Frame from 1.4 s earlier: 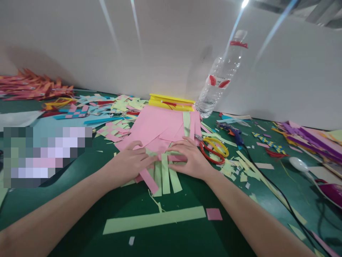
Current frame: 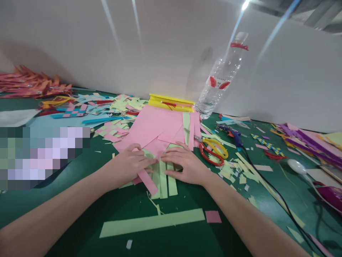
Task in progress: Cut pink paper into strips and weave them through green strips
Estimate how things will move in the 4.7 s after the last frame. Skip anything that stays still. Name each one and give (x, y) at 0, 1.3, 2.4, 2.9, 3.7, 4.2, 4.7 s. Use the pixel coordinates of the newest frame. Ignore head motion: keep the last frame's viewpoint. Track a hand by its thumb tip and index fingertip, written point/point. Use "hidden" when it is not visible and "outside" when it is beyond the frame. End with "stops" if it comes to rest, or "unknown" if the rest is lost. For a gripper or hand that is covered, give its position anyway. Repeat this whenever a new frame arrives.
pink paper strip: (146, 180) (123, 149) (129, 150) (143, 160) (149, 163) (154, 161) (139, 160)
left hand: (149, 166)/(157, 162) (123, 125)/(135, 136) (137, 149)/(139, 145) (139, 155)/(143, 144) (148, 161)/(152, 151) (156, 168)/(157, 154) (151, 165)/(149, 157)
right hand: (164, 173)/(159, 163) (159, 174)/(163, 167) (164, 164)/(161, 159) (165, 161)/(161, 161) (165, 161)/(161, 163) (167, 158)/(162, 157) (164, 177)/(160, 158)

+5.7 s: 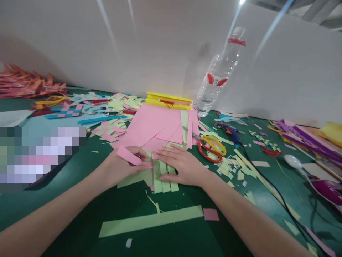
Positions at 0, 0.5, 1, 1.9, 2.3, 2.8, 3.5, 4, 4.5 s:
pink paper strip: (131, 157) (138, 164) (139, 167) (144, 158) (144, 156) (141, 157) (138, 157) (138, 165) (138, 169)
left hand: (152, 164)/(147, 163) (153, 167)/(157, 157) (154, 171)/(158, 165) (151, 164)/(152, 146) (150, 161)/(151, 145) (150, 161)/(151, 151) (150, 159)/(150, 145) (153, 167)/(149, 167) (154, 170)/(154, 175)
right hand: (159, 181)/(153, 157) (163, 166)/(159, 153) (160, 176)/(158, 159) (160, 172)/(160, 161) (156, 193)/(155, 172) (156, 179)/(154, 172) (154, 165)/(161, 173) (156, 155)/(167, 167) (156, 154)/(168, 166)

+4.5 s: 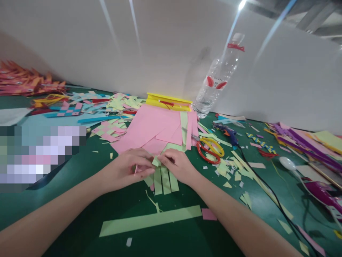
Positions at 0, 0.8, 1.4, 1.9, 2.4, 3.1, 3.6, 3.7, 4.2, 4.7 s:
pink paper strip: (139, 169) (139, 168) (139, 164) (161, 154) (164, 160) (157, 164) (151, 164) (150, 165) (152, 166) (156, 166)
left hand: (155, 170)/(155, 175) (155, 170)/(157, 173) (152, 168)/(155, 151) (152, 169)/(149, 172) (152, 170)/(155, 166) (149, 169)/(146, 170) (149, 168)/(148, 166) (150, 169)/(148, 166) (152, 171)/(150, 169) (153, 170)/(150, 169)
right hand: (157, 155)/(168, 167) (161, 158)/(156, 164) (165, 157)/(155, 154) (170, 156)/(155, 155) (172, 157)/(155, 153) (169, 163)/(163, 174) (158, 165)/(154, 156) (156, 169)/(153, 157) (155, 172)/(151, 159) (154, 174)/(153, 161)

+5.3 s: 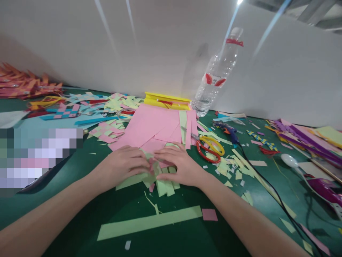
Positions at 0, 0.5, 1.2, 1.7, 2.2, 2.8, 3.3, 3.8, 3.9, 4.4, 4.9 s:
pink paper strip: (158, 166) (159, 166) (168, 160) (170, 161) (169, 161) (170, 160) (170, 161) (168, 160) (168, 160) (163, 157) (160, 156)
left hand: (150, 169)/(151, 171) (152, 167)/(152, 170) (158, 175)/(167, 166) (158, 175)/(164, 170) (158, 174)/(166, 171) (156, 175)/(165, 170) (156, 175)/(166, 170) (157, 175)/(164, 171) (157, 175)/(165, 169) (158, 174)/(165, 167) (155, 170)/(162, 166)
right hand: (155, 181)/(152, 158) (156, 183)/(151, 161) (171, 165)/(173, 155) (174, 176)/(171, 154) (174, 162)/(172, 158) (171, 179)/(163, 157) (174, 166)/(172, 160) (174, 157)/(173, 159) (174, 156)/(172, 158) (168, 158)/(167, 152) (168, 190)/(167, 172)

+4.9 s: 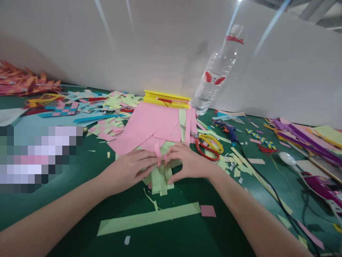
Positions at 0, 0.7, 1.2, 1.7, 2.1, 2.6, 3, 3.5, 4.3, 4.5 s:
pink paper strip: (159, 153) (158, 154) (158, 155) (158, 156) (159, 156) (165, 157) (170, 161) (171, 163) (170, 162) (169, 162)
left hand: (153, 167)/(161, 164) (155, 167)/(162, 165) (156, 170)/(166, 167) (156, 170)/(164, 166) (155, 169)/(164, 166) (156, 174)/(166, 170) (157, 176)/(167, 173) stops
right hand: (166, 187)/(166, 170) (164, 155)/(164, 159) (165, 151)/(164, 156) (171, 173)/(163, 160) (167, 170)/(163, 160) (166, 150)/(164, 147) (169, 143)/(165, 149) (171, 141)/(165, 151) (167, 158)/(168, 157) (165, 162)/(168, 163)

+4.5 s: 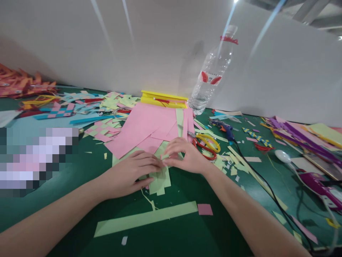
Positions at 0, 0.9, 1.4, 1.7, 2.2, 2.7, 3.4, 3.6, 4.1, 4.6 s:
pink paper strip: (166, 162) (159, 163) (157, 163) stops
left hand: (154, 178)/(164, 174) (148, 171)/(152, 157) (148, 169)/(153, 159) (145, 168)/(152, 157) (146, 168)/(152, 160) (147, 168)/(152, 161) (148, 169)/(152, 163) (148, 169)/(152, 165) stops
right hand: (162, 163)/(165, 163) (171, 168)/(160, 154) (167, 169)/(160, 156) (166, 169)/(161, 158) (166, 170)/(162, 160) (166, 171)/(163, 162) (165, 170)/(161, 164) (165, 170)/(161, 164) (164, 170)/(161, 165) (165, 170)/(160, 161)

